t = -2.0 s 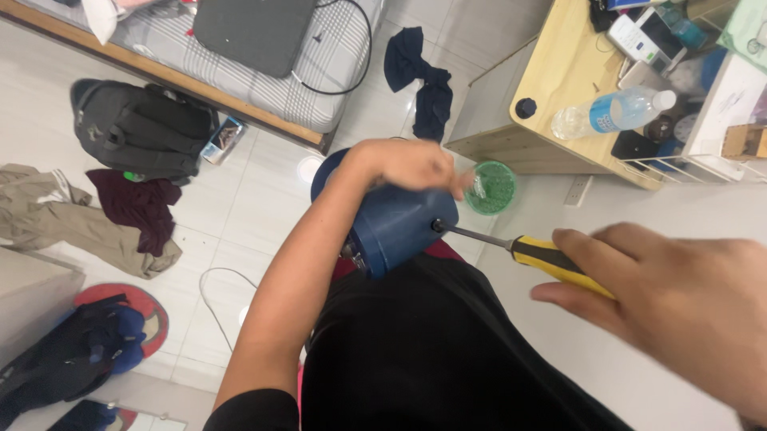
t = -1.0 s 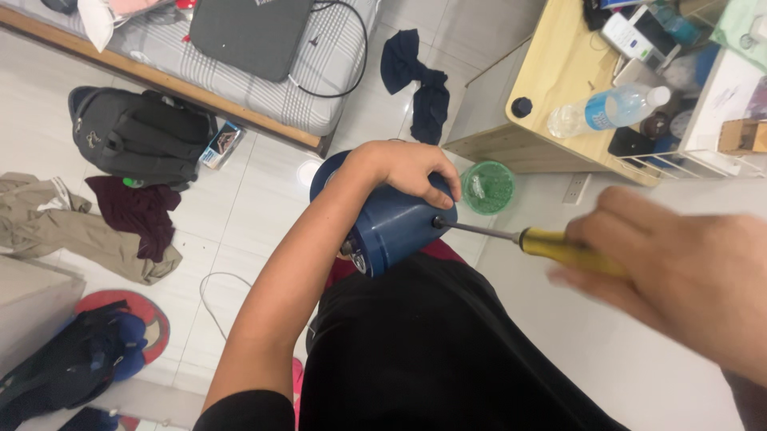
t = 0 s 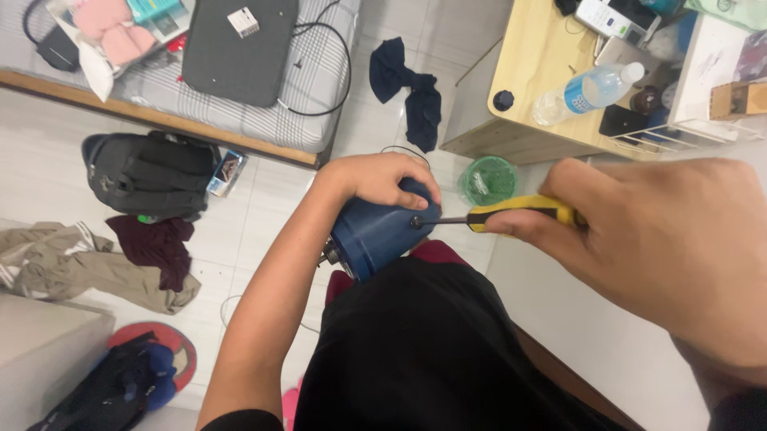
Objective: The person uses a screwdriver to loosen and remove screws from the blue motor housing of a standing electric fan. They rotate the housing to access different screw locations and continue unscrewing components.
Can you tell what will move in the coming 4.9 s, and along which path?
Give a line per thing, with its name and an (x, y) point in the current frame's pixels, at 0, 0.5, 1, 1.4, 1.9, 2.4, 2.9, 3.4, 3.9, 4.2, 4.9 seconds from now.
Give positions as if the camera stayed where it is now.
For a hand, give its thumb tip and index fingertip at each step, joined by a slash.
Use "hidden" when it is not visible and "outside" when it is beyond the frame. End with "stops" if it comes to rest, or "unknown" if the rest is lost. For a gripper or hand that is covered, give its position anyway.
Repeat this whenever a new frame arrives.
yellow and black screwdriver: (497, 218) (522, 194) (557, 163) (599, 193) (613, 199) (591, 184) (554, 174) (568, 204) (563, 185) (547, 205) (526, 202)
blue standing fan with motor housing: (381, 230) (396, 226) (413, 208) (410, 211) (421, 204) (419, 213) (423, 216) (417, 212) (409, 208) (403, 208) (402, 210)
left hand: (422, 211)/(436, 204) (414, 218)/(438, 206) (477, 224)/(467, 195) (458, 206)/(468, 187) (473, 205)/(479, 192) (487, 200)/(484, 187) (492, 203)/(488, 188) (477, 208)/(481, 196) (459, 223)/(444, 188) (439, 215)/(431, 198) (440, 216)/(434, 198)
right hand: (505, 231)/(573, 207) (548, 235)/(528, 169) (525, 200)/(588, 155) (599, 221)/(557, 178) (610, 245)/(572, 175) (548, 201)/(582, 156) (525, 208)/(578, 134) (571, 240)/(546, 185) (513, 201)/(572, 145) (570, 224)/(535, 184) (542, 219)/(599, 183)

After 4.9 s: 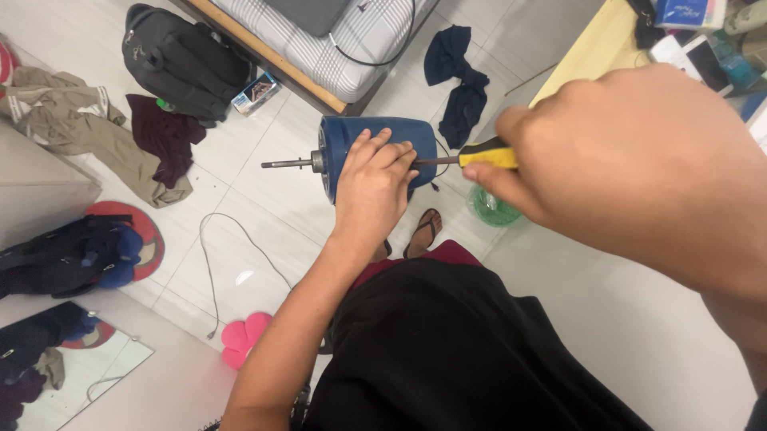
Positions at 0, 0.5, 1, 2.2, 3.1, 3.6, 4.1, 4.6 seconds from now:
yellow and black screwdriver: (482, 156) (464, 162) (476, 175) (493, 152) (579, 131) (486, 149) (501, 135) (486, 152)
blue standing fan with motor housing: (378, 153) (375, 158) (375, 152) (376, 152) (375, 145) (381, 138) (380, 141) (370, 144)
left hand: (413, 172)/(413, 153) (414, 174)/(409, 155) (413, 169)/(408, 151) (414, 168)/(410, 151) (408, 167)/(403, 150) (417, 165)/(404, 146) (415, 166)/(405, 153) (409, 167)/(393, 161)
right hand: (490, 176)/(562, 158) (604, 190)/(502, 139) (510, 211)/(545, 168) (491, 173)/(593, 167) (634, 157)/(633, 131) (529, 174)/(502, 167) (536, 165)/(507, 152) (524, 183)/(494, 165)

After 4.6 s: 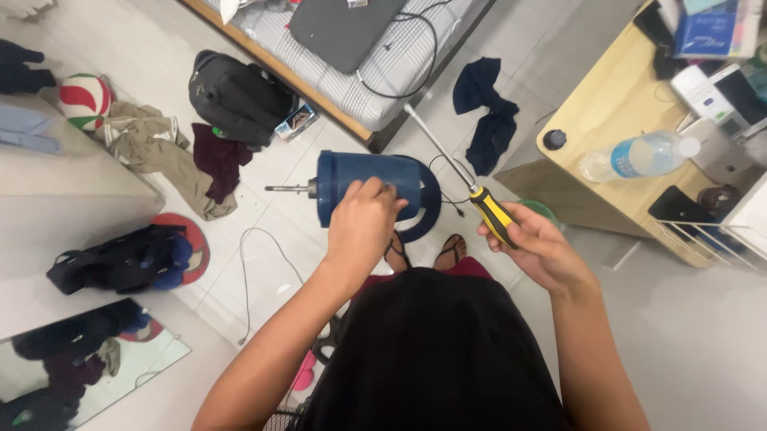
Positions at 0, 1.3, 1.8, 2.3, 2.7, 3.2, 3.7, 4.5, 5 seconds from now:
yellow and black screwdriver: (481, 198) (457, 201) (457, 209) (426, 173) (425, 177) (427, 177) (425, 170) (432, 167) (371, 185)
blue standing fan with motor housing: (372, 182) (354, 183) (363, 188) (359, 189) (360, 188) (361, 190) (358, 185) (355, 178) (354, 170)
left hand: (405, 205)/(391, 199) (384, 203)/(373, 193) (390, 211)/(385, 197) (248, 170)/(253, 163) (301, 165)/(291, 149) (299, 166)/(316, 154) (286, 168)/(308, 157) (340, 182)/(306, 159) (348, 182)/(310, 158)
right hand: (513, 230)/(489, 210) (473, 229)/(454, 214) (448, 230)/(442, 220) (410, 183)/(401, 159) (406, 191)/(397, 165) (410, 189)/(400, 164) (409, 182)/(397, 159) (409, 173)/(409, 152) (375, 197)/(380, 172)

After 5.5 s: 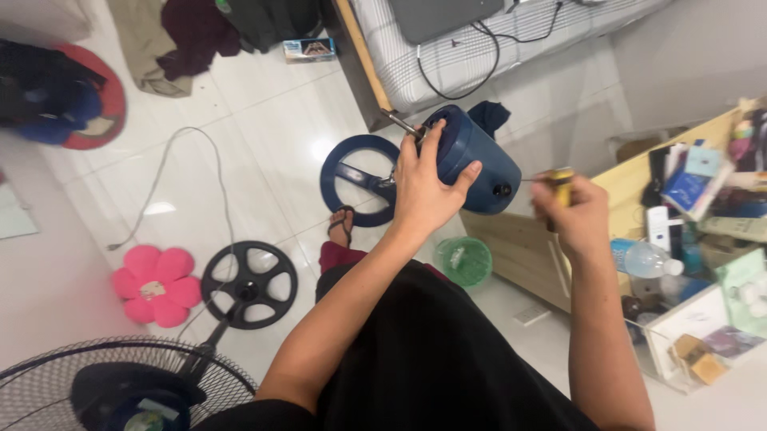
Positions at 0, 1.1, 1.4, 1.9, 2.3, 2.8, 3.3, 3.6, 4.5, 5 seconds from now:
yellow and black screwdriver: (557, 186) (519, 181) (526, 183) (539, 177) (552, 178) (541, 188) (527, 202) (528, 201) (519, 194) (527, 191)
blue standing fan with motor housing: (477, 162) (467, 169) (469, 177) (478, 178) (490, 179) (481, 177) stops
left hand: (478, 167)/(440, 121) (451, 179)/(431, 127) (438, 172)/(434, 140) (412, 186)/(403, 149) (458, 209)/(456, 119) (446, 203)/(450, 122) (444, 180)/(449, 122) (455, 183)/(449, 128) (457, 176)/(438, 123) (448, 170)/(435, 129)
right hand: (533, 187)/(536, 180) (514, 183)/(507, 160) (509, 208)/(509, 162) (501, 233)/(520, 171) (516, 229)/(514, 187) (494, 234)/(520, 180) (486, 235)/(510, 180) (492, 232)/(511, 175) (489, 230)/(509, 169) (491, 226)/(518, 165)

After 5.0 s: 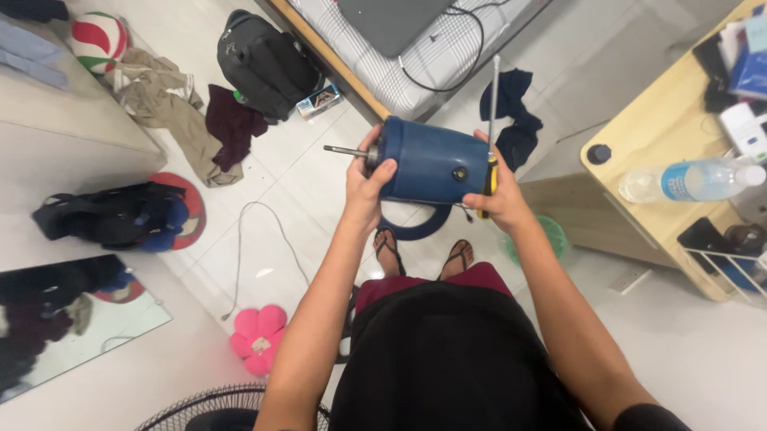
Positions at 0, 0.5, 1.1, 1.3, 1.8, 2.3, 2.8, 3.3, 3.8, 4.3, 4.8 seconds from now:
yellow and black screwdriver: (491, 157) (473, 147) (481, 141) (478, 140) (476, 148) (477, 147) (463, 154) (477, 161) (495, 158) (480, 145) (483, 148)
blue standing fan with motor housing: (434, 163) (411, 154) (416, 149) (417, 151) (413, 154) (415, 156) (401, 162) (420, 150) (396, 158) (432, 163) (456, 152)
left hand: (391, 162)/(381, 127) (354, 155)/(372, 125) (364, 148)/(372, 116) (365, 148)/(375, 118) (357, 149)/(370, 119) (360, 153)/(375, 124) (395, 194)/(335, 166) (438, 195)/(360, 146) (421, 194)/(343, 146) (433, 215)/(340, 169) (469, 180)/(396, 122)
right hand: (461, 202)/(478, 134) (436, 199)/(466, 128) (440, 193)/(469, 117) (442, 192)/(469, 114) (437, 199)/(464, 119) (437, 201)/(465, 125) (431, 212)/(459, 130) (470, 208)/(474, 128) (492, 172)/(482, 149) (491, 160)/(458, 139) (490, 167)/(469, 149)

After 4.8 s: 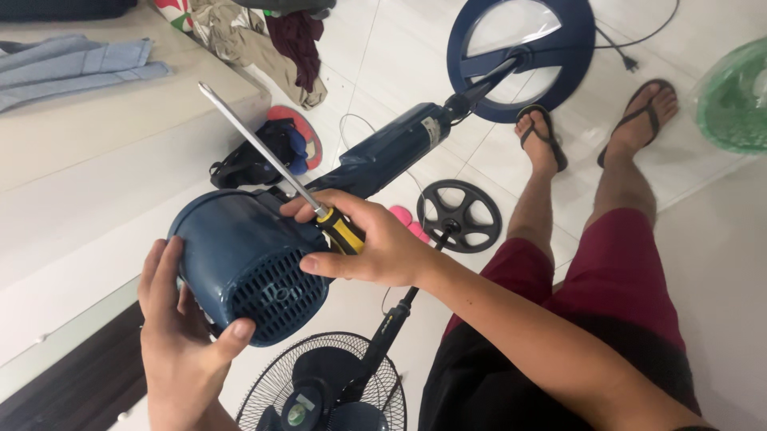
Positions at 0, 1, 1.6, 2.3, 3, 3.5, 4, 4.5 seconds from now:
yellow and black screwdriver: (322, 213) (325, 199) (321, 205) (580, 214) outside outside (656, 121) (340, 228)
blue standing fan with motor housing: (249, 263) (252, 258) (249, 261) (268, 222) (259, 222) (270, 232) (262, 231) (259, 234)
left hand: (252, 318)/(176, 243) (237, 305)/(175, 235) (237, 313)/(170, 236) (294, 250)/(208, 200) (289, 238)/(214, 204) (299, 251)/(233, 212) (290, 243)/(226, 204) (289, 248)/(224, 210)
right hand: (308, 267)/(302, 221) (310, 252)/(300, 207) (309, 260)/(294, 209) (569, 247)/(563, 199) outside outside unknown

